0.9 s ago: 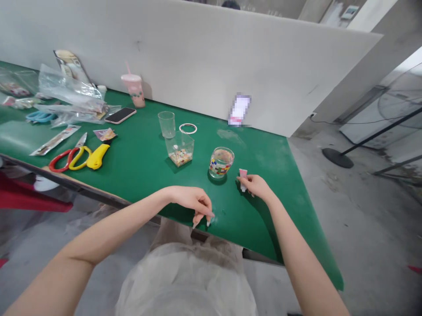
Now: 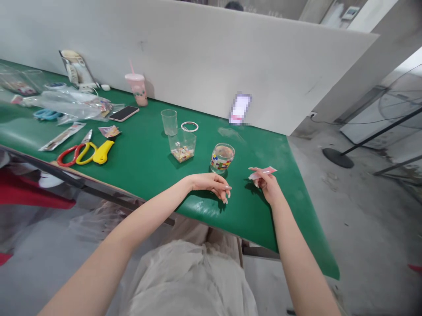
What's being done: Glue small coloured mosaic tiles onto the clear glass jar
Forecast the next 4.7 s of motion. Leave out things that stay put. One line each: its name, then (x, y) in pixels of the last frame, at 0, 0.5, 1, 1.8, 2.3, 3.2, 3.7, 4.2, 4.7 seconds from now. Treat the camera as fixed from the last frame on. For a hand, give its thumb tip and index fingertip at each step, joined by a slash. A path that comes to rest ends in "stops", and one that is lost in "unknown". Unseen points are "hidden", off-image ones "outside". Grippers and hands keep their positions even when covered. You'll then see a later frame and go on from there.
pink glue tube: (263, 173) (271, 174) (274, 173) (264, 172) (264, 173) (265, 173) (258, 176) (253, 176) (250, 179)
left hand: (230, 189)/(228, 195) (233, 180)/(229, 188) (235, 185)/(230, 196) (235, 188)/(233, 198) (234, 188)/(234, 196) (238, 180)/(239, 186) (232, 169)/(236, 178) (232, 171)/(236, 182) (234, 171)/(237, 184)
right hand: (256, 171)/(251, 171) (265, 172)/(263, 172) (270, 171)/(267, 172) (259, 171)/(254, 172) (259, 171)/(252, 171) (257, 171)/(251, 171) (246, 172)/(243, 171) (240, 173)/(241, 178) (237, 176)/(239, 182)

